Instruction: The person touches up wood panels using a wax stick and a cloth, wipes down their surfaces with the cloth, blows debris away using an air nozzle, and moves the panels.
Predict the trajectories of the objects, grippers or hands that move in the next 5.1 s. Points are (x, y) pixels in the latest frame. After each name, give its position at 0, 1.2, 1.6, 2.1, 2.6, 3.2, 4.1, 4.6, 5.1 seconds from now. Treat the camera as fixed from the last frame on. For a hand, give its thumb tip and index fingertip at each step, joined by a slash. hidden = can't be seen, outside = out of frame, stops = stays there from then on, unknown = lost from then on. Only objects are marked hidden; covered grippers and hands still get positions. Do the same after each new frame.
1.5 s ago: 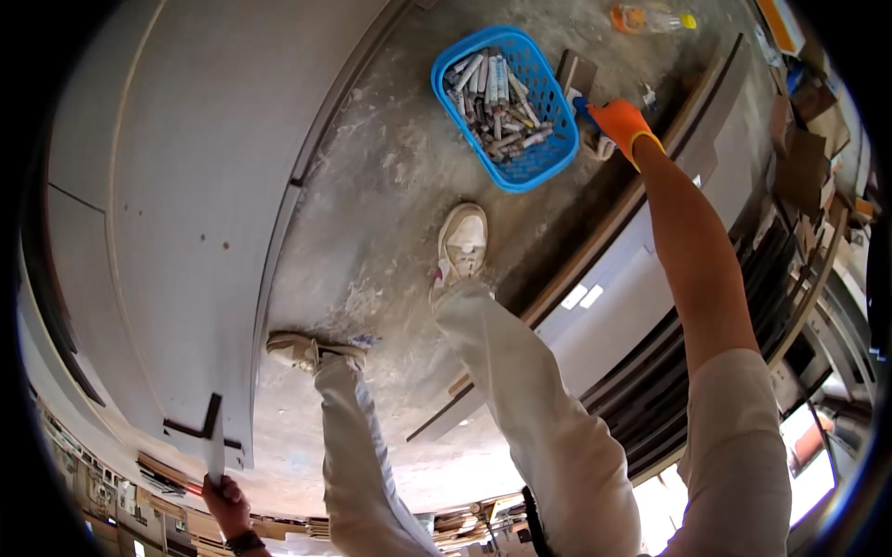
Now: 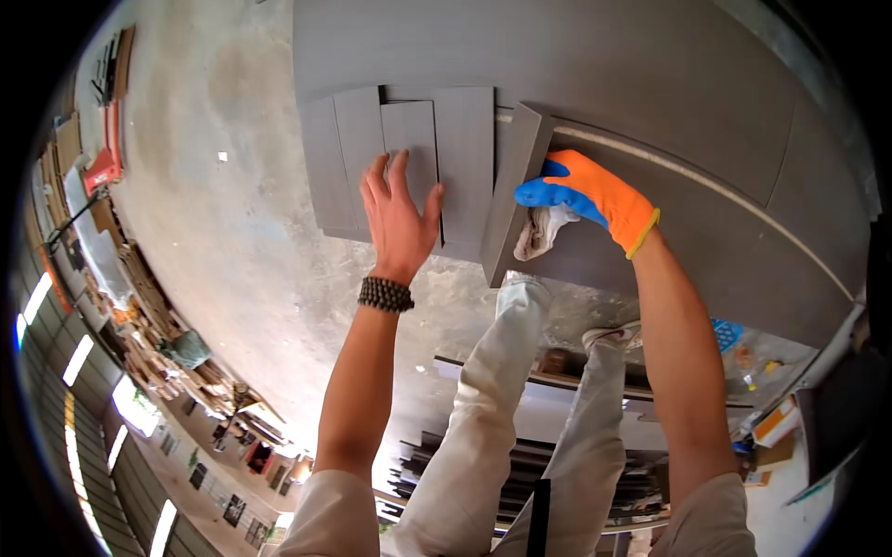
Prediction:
beige wiping cloth: (541, 230) (457, 149) (424, 149) (402, 79) (456, 135) (466, 76) (491, 168) (503, 217) (514, 232)
small gray wood panel: (513, 188) (487, 176) stops
left hand: (436, 185)/(403, 151) (451, 220)/(419, 198) (490, 236)/(461, 198) (515, 234)/(466, 194) (511, 222)/(461, 193) (516, 226)/(466, 194) (435, 196)/(492, 150) (450, 191)/(491, 143) (449, 179)/(498, 136)
right hand: (539, 195)/(526, 181) (473, 150)/(456, 111) (436, 176)/(432, 126) (417, 88)/(402, 69) (473, 165)/(460, 148) (475, 118)/(468, 89) (397, 245)/(390, 234) (512, 239)/(515, 217) (524, 248)/(531, 225)

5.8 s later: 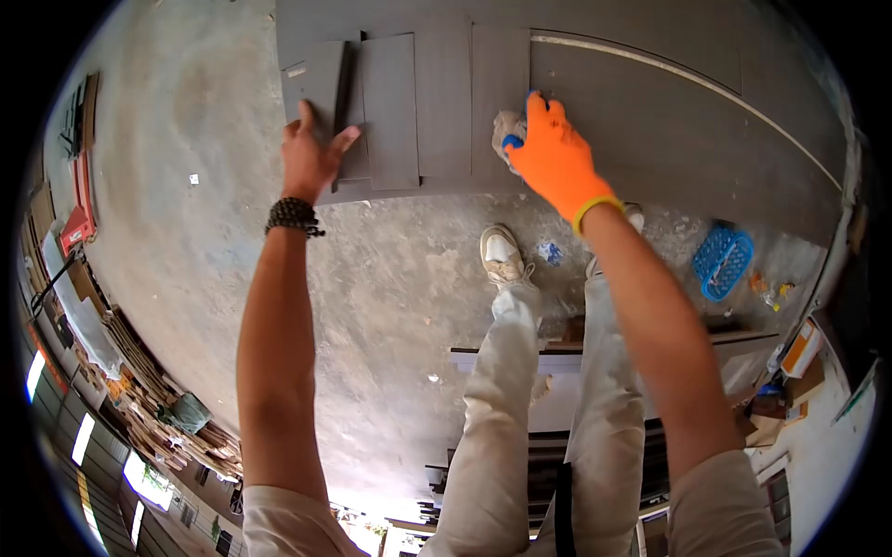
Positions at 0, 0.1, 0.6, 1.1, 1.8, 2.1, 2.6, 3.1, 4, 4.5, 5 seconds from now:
beige wiping cloth: (507, 135) (506, 134) (507, 137) (516, 149) (723, 348) (705, 410) (617, 377) (671, 436) hidden hidden hidden
short grooved panel with drilled holes and label: hidden hidden hidden hidden (705, 362) (705, 362) (700, 356) (708, 437) hidden hidden hidden
small gray wood panel: (319, 97) (332, 96) (287, 112) (299, 111) hidden hidden hidden hidden hidden hidden hidden
left hand: (354, 129)/(302, 100) (366, 130)/(312, 92) (307, 134)/(272, 120) (322, 144)/(286, 123) (703, 339)/(699, 337) (734, 383)/(733, 376) (705, 349)/(689, 368) (716, 438)/(714, 434) unknown
right hand: (510, 136)/(530, 98) (509, 147)/(536, 103) (509, 144)/(537, 105) (520, 153)/(541, 113) (731, 345)/(728, 326) (707, 413)/(706, 401) (614, 383)/(608, 374) (666, 444)/(655, 437) unknown

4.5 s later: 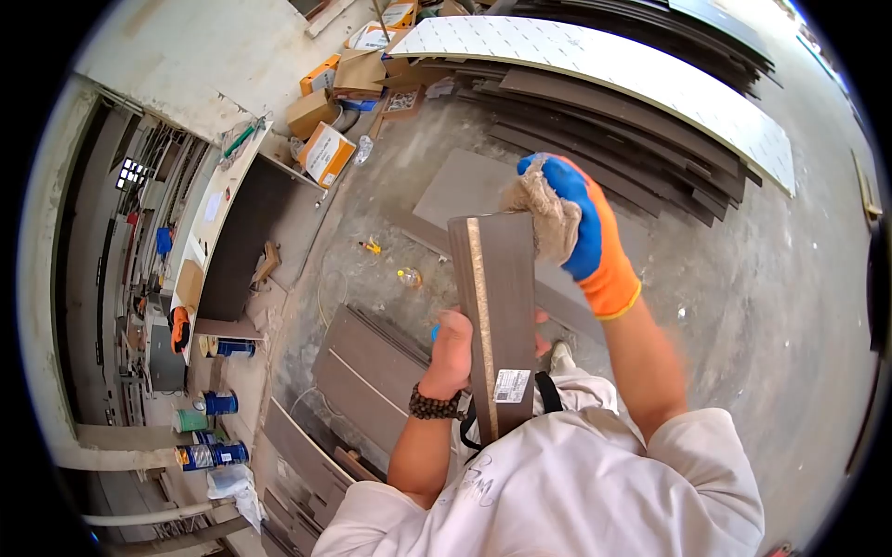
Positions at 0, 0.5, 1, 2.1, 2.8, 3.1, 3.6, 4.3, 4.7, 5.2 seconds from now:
beige wiping cloth: (545, 213) (435, 246) (346, 312) (309, 348) (370, 351) (315, 387) (453, 476) (533, 404) (551, 390) (567, 345)
short grooved panel with drilled holes and label: (499, 320) (470, 351) (408, 368) (306, 324) (294, 336) (346, 403) (395, 502) (525, 473) (512, 471) (514, 448)
left hand: (444, 311)/(522, 291) (426, 314)/(462, 281) (357, 333)/(393, 306) (306, 351)/(346, 328) (316, 368)/(335, 343) (366, 426)/(383, 409) (407, 495)/(420, 478) (538, 470)/(543, 469) (522, 461)/(512, 473) (500, 430)/(490, 430)
right hand: (547, 179)/(526, 167) (459, 257)/(459, 215) (359, 325)/(351, 297) (325, 360)/(309, 339) (382, 356)/(360, 333) (331, 392)/(308, 373) (462, 474)/(444, 470) (531, 401)/(527, 403) (545, 384)/(542, 385) (566, 336)/(564, 333)

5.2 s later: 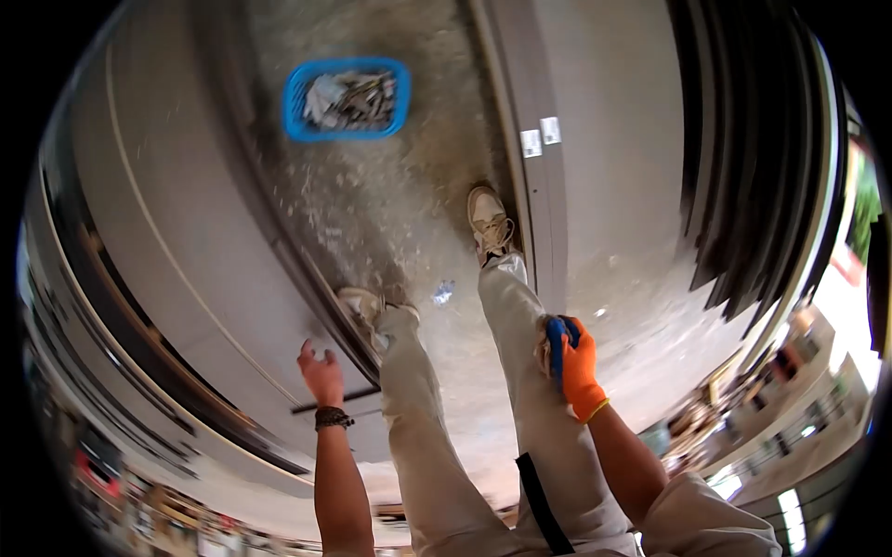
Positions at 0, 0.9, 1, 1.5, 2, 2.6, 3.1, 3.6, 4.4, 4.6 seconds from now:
beige wiping cloth: (546, 348) (574, 220) (563, 189) (582, 344) (572, 225) (565, 329) (553, 324) (558, 207) (552, 130) (552, 136)
left hand: (326, 350)/(306, 337) (520, 123)/(568, 127) (518, 127)/(570, 129) (514, 123)/(565, 117) (517, 129)/(568, 122) (522, 124)/(570, 124) (419, 13)/(424, 5) (495, 87)/(513, 80) (537, 127)/(568, 126) (526, 152)/(554, 149)
right hand: (558, 333)/(555, 320) (560, 224)/(581, 219) (544, 190)/(560, 181) (580, 345)/(584, 350) (558, 221)/(568, 223) (556, 331)/(568, 333) (556, 329)/(564, 334) (538, 213)/(559, 207) (573, 147)/(565, 125) (569, 152)/(564, 133)

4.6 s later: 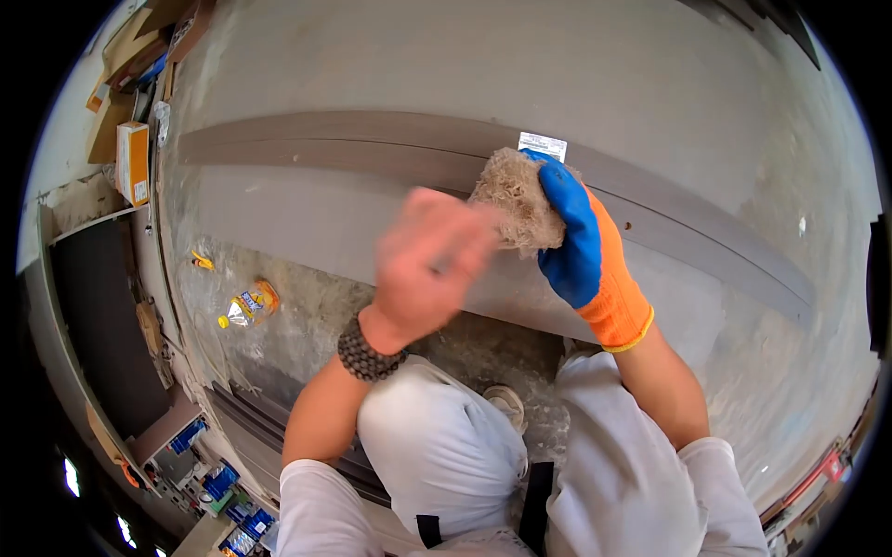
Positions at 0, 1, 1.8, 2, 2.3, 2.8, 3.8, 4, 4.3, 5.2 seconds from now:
beige wiping cloth: (517, 201) (448, 159) (299, 129) (232, 131) (203, 143) (183, 148) (176, 158) (178, 160) (211, 150) (498, 329)
pair of long gray-brown wood strips: (467, 153) (467, 153) (467, 153) (467, 153) (467, 153) (294, 173) (279, 175) (273, 170) (266, 155) (457, 161)
left hand: (517, 277)/(531, 228) (529, 137)/(506, 126) (300, 124)/(293, 124) (229, 124)/(227, 130) (196, 133)/(195, 138) (181, 139)/(183, 145) (178, 142)/(179, 148) (170, 155)/(175, 163) (207, 148)/(207, 156) (358, 185)/(393, 121)
right hand: (561, 183)/(524, 165) (670, 201)/(679, 163) (655, 206)/(672, 169) (668, 212)/(673, 174) (403, 117)/(410, 76) (332, 138)/(340, 105) (325, 132)/(336, 101) (331, 136)/(335, 105) (332, 139)/(324, 106) (514, 300)/(519, 290)

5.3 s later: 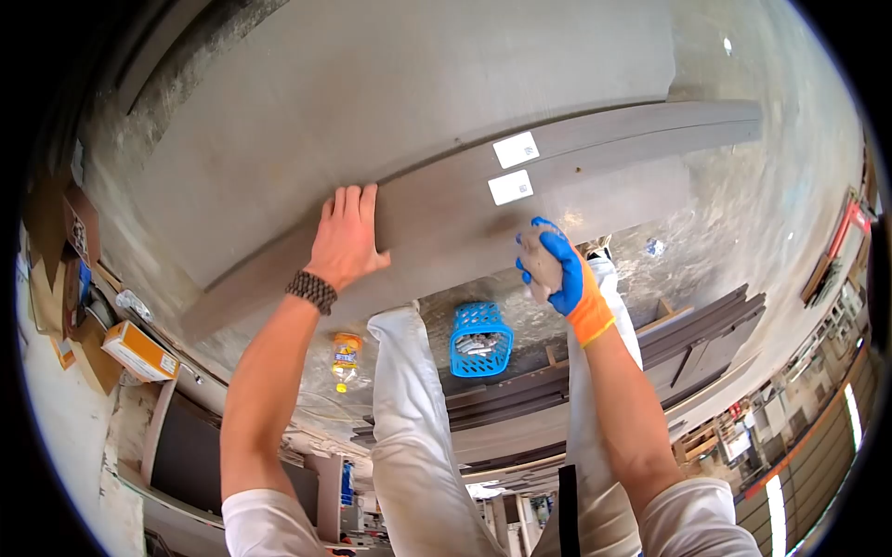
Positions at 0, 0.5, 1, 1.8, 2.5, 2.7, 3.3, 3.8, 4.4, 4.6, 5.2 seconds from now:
beige wiping cloth: (538, 260) hidden hidden hidden (599, 440) (597, 431) (595, 449) (594, 438) (433, 470) hidden hidden
pair of long gray-brown wood strips: (453, 185) (525, 343) (712, 497) (679, 364) (589, 337) (583, 334) (597, 346) (514, 409) stops
left hand: (378, 247)/(369, 184) (532, 548)/(487, 483) outside (724, 510)/(700, 501) (657, 423)/(649, 414) (653, 416)/(646, 412) (663, 400)/(652, 416) (665, 397)/(651, 414) (664, 399)/(651, 410) (666, 397)/(653, 408) (667, 396)/(657, 404)
right hand: (551, 236)/(534, 225) (682, 329)/(653, 318) unknown

